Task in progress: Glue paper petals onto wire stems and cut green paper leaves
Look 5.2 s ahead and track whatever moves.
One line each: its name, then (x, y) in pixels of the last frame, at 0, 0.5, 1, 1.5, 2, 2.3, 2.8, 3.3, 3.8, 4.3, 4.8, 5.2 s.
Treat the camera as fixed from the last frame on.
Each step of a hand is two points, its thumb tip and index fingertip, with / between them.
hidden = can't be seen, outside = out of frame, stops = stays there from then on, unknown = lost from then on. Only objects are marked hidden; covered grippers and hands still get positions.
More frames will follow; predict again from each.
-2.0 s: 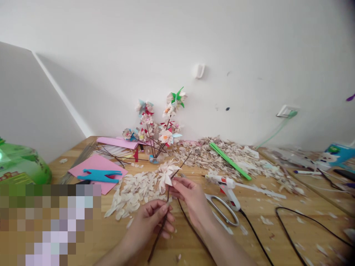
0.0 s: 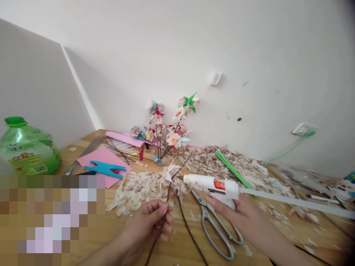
brown stem with one large white flower: (169, 192) (166, 193) (166, 193) (164, 195) (158, 194) stops
white hot glue gun: (220, 188) (205, 182) (200, 182) (195, 183) (187, 178) (180, 178) stops
left hand: (168, 205)/(169, 212) (167, 204)/(168, 209) (166, 204)/(168, 208) (165, 203)/(165, 208) (162, 201)/(162, 205) stops
right hand: (207, 197)/(201, 194) (196, 192)/(195, 199) (194, 190)/(195, 199) (189, 191)/(191, 201) (181, 187)/(187, 199) (176, 187)/(182, 197) stops

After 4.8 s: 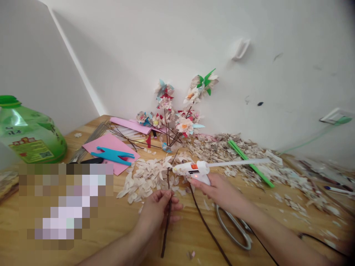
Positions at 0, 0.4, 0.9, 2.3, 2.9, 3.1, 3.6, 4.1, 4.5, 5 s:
white hot glue gun: (196, 169) (196, 168) (193, 167) (196, 168) (196, 171) (196, 170) (199, 170) (225, 174) (273, 193) (262, 198)
right hand: (190, 179)/(197, 189) (191, 178)/(197, 188) (188, 176)/(195, 186) (192, 178)/(201, 189) (192, 180)/(194, 184) (192, 180)/(196, 187) (194, 180)/(204, 191) (214, 182)/(221, 197) (258, 194)/(255, 204) (257, 202)/(255, 201)

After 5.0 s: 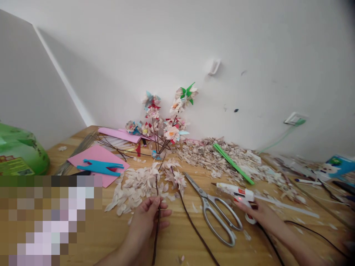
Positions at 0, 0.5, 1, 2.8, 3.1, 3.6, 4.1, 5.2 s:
brown stem with one large white flower: (157, 190) (157, 190) (145, 177) (144, 172) (145, 173) (160, 181) (173, 185) (157, 202)
brown stem with small pale pink flowers: (183, 202) (183, 202) (183, 189) (169, 120) (171, 115) stops
left hand: (163, 198)/(162, 201) (163, 195)/(162, 201) (152, 184)/(152, 189) (150, 183)/(152, 188) (150, 184)/(152, 189) (164, 193)/(165, 199) (176, 206)/(177, 208) (149, 180)/(162, 186)
right hand: (238, 201)/(238, 199) (201, 213)/(204, 220) (186, 194)/(187, 199) (159, 131)/(161, 132) (161, 149)/(162, 153) (178, 186)/(177, 195) (171, 194)/(169, 201) (162, 224)/(162, 237)

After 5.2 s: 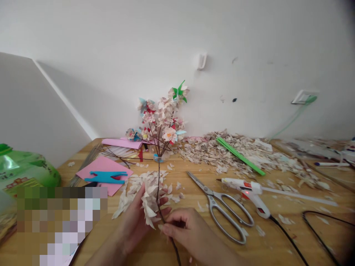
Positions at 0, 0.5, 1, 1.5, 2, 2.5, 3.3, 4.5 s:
left hand: (148, 185)/(162, 189) (148, 185)/(160, 186) (148, 185)/(156, 180) (148, 185)/(155, 179) (147, 186)/(153, 178) (148, 187)/(152, 178) (146, 185)/(155, 181) (142, 184)/(156, 182)

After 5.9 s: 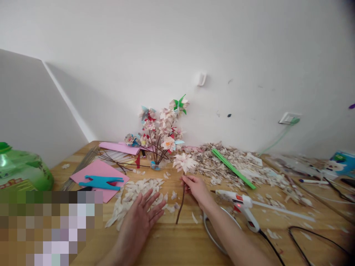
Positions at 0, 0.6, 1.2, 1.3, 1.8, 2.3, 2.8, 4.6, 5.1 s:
brown stem with one large white flower: (184, 177) (169, 180) (156, 169) (151, 170) (133, 158) (134, 163) stops
left hand: (147, 194)/(153, 189) (161, 207)/(157, 196) (129, 187)/(124, 180) (114, 183)/(109, 177) (103, 185)/(95, 180) (108, 185)/(103, 180) (109, 184)/(104, 181) (161, 214)/(162, 219) (157, 206)/(159, 207)
right hand: (181, 174)/(180, 181) (169, 179)/(169, 189) (156, 167)/(156, 175) (152, 169)/(152, 177) (131, 162)/(133, 161) (132, 166)/(135, 163) (132, 166)/(134, 162) (281, 172)/(275, 186) (243, 180)/(243, 177)

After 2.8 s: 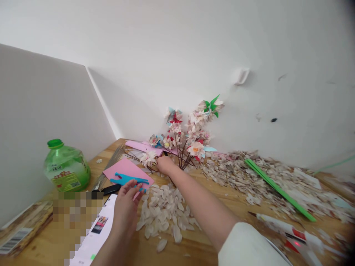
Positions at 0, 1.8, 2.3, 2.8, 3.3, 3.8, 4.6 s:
folded green paper sheet: (279, 189) (279, 189) (279, 184) outside (247, 193) (211, 220) (224, 213)
left hand: (138, 186)/(134, 182) (194, 233)/(195, 238) (189, 222)/(191, 223) (185, 219)/(188, 209) (220, 225)/(212, 208) (213, 218)/(207, 223) (217, 228)/(213, 225)
right hand: (156, 167)/(158, 163) outside (294, 203)/(292, 200) outside (268, 235)/(260, 220) (218, 233)/(219, 241) (227, 229)/(229, 229)

